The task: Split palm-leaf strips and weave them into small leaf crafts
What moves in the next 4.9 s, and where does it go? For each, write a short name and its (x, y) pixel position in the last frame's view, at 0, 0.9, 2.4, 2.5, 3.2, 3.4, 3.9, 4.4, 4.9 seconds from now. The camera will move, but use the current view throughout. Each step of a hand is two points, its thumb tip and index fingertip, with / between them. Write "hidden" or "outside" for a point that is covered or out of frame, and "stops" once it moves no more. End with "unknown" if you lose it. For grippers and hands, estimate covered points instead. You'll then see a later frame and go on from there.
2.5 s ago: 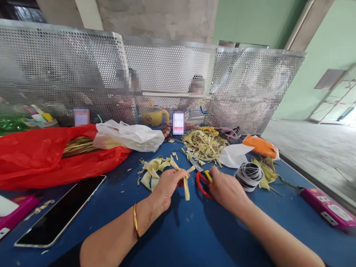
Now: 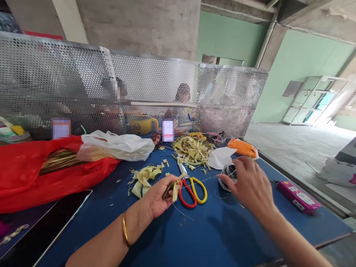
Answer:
red and yellow handled scissors: (190, 187) (186, 186) (218, 209) (214, 207) (201, 193) stops
small woven palm-leaf craft: (174, 186) (165, 178) (164, 175) (164, 176) (166, 179) (167, 179) (179, 186) (173, 183) (173, 183)
thin grey tying string: (197, 181) (176, 180) (174, 181) (175, 181) (179, 184) (180, 184) (185, 182) (179, 185) (183, 175)
left hand: (179, 180)/(175, 182) (169, 172)/(166, 174) (167, 171)/(165, 174) (168, 171)/(166, 175) (170, 174)/(171, 178) (171, 175)/(173, 179) (183, 181)/(181, 188) (175, 179)/(178, 182) (177, 178)/(178, 182)
right hand: (219, 175)/(229, 167) (189, 196)/(189, 187) (221, 197)/(212, 209) (216, 195)/(209, 209) (208, 194)/(206, 190) (191, 179)/(190, 179) (181, 177)/(184, 183) (176, 188)/(180, 192) (186, 172)/(188, 178)

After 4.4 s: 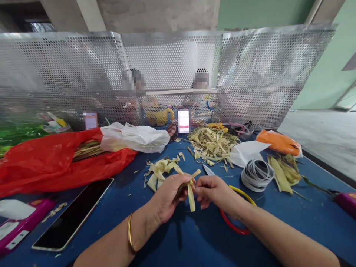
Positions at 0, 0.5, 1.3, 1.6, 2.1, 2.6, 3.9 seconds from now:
small woven palm-leaf craft: (189, 183) (189, 183) (194, 190) (200, 200) (189, 179) (193, 188) (187, 182)
thin grey tying string: (195, 185) (200, 175) (206, 185) (203, 188) (195, 184) hidden (193, 184)
left hand: (191, 178)/(194, 182) (194, 178)/(194, 183) (202, 187)/(200, 193) (209, 202)/(207, 206) (194, 178)/(194, 183) (199, 194)/(200, 200) (192, 186)/(192, 185)
right hand: (192, 189)/(197, 193) (204, 171)/(207, 179) (203, 177)/(203, 183) (202, 177)/(203, 182) (196, 185)/(201, 191) (202, 183)/(202, 192) (200, 188)/(196, 194)

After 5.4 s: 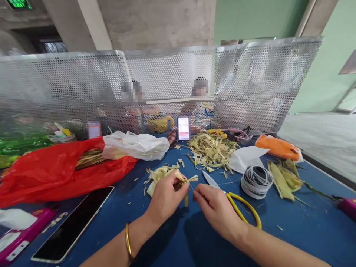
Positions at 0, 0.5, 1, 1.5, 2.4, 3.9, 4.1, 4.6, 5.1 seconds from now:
small woven palm-leaf craft: (184, 182) (197, 202) (191, 203) (185, 187) (188, 195) (194, 202) (194, 199) (193, 196) (188, 186)
thin grey tying string: (192, 187) (196, 196) (200, 206) (193, 192) hidden hidden hidden hidden hidden
left hand: (188, 184)/(186, 184) (201, 206)/(198, 203) (196, 207)/(195, 203) (189, 190)/(188, 190) (193, 202)/(191, 200) (201, 206)/(199, 205) (201, 201)/(198, 200) (198, 196)/(199, 194) (193, 185)/(192, 184)
right hand: (196, 193)/(197, 205) (195, 191)/(202, 200) (199, 193)/(203, 203) (196, 196)/(199, 207) (200, 197)/(202, 206) (198, 196)/(204, 202) (200, 196)/(208, 198) (201, 197)/(203, 201) (197, 184)/(195, 183)

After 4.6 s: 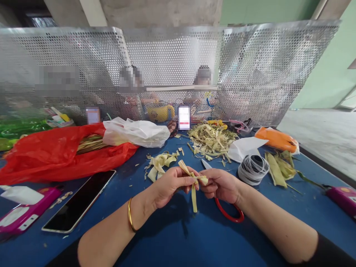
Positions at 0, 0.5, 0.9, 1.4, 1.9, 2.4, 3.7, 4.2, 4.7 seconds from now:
red and yellow handled scissors: (224, 196) (224, 196) (224, 196) (224, 196) (224, 196) (224, 196) (220, 187) (216, 184) (215, 185)
small woven palm-leaf craft: (193, 179) (188, 171) (190, 176) (192, 177) (192, 178) (192, 178) (180, 167) (179, 165) (178, 162)
left hand: (198, 180)/(199, 178) (193, 170)/(192, 169) (195, 175)/(191, 171) (197, 171)/(195, 177) (197, 175)/(194, 178) (195, 174)/(193, 177) (182, 161)/(182, 164) (182, 159)/(181, 163) (182, 158)/(180, 162)
right hand: (201, 181)/(202, 184) (197, 169)/(195, 169) (191, 174)/(195, 178) (195, 170)/(200, 178) (194, 172)/(193, 171) (193, 172)/(194, 171) (233, 192)/(224, 181) (219, 186)/(207, 182) (209, 191)/(207, 188)

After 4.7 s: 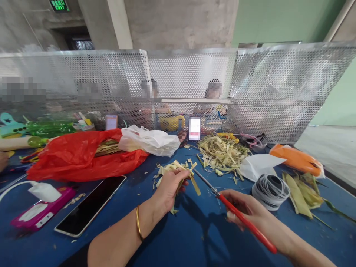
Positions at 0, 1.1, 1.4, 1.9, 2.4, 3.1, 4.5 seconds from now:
red and yellow handled scissors: (231, 207) (225, 212) (229, 204) (233, 202) (232, 208) (236, 202) (231, 200)
small woven palm-leaf craft: (188, 175) (193, 180) (192, 181) (195, 185) (196, 189) (190, 171) (188, 172)
left hand: (192, 171)/(190, 174) (197, 176)/(195, 180) (197, 175)/(197, 179) (200, 177)/(197, 185) (201, 182)/(202, 188) (193, 170)/(192, 169) (190, 169)/(189, 167)
right hand: (221, 212)/(218, 207) (213, 216)/(211, 213) (216, 205)/(213, 198) (222, 207)/(216, 196) (221, 213)/(218, 212) (230, 211)/(219, 187) (226, 200)/(224, 187)

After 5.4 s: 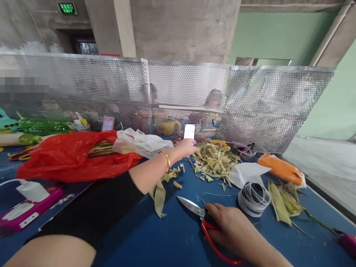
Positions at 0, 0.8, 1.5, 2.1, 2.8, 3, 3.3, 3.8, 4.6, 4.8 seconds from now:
red and yellow handled scissors: (210, 224) (210, 206) (193, 202) stops
wide pale palm-leaf strip: (160, 197) (159, 194) (176, 177) (187, 184) (195, 179) (193, 183) (189, 182) (188, 180) (185, 189) (183, 191)
left hand: (201, 151)/(202, 149) (169, 165)/(172, 167) (160, 171)/(159, 173) (167, 179)/(171, 183) (176, 182)/(178, 171) (184, 188)/(184, 193) (182, 186)/(179, 192) (175, 184)/(171, 191) (176, 179)/(177, 182) (179, 187)/(177, 189)
right hand: (214, 227)/(207, 216) (219, 208)/(215, 194) (193, 196)/(197, 182) (190, 177)/(191, 179) (193, 173)/(194, 177) (190, 176)/(191, 181) (199, 170)/(201, 174) (209, 164)/(212, 170) (184, 183)/(186, 191) (178, 188)/(182, 196)

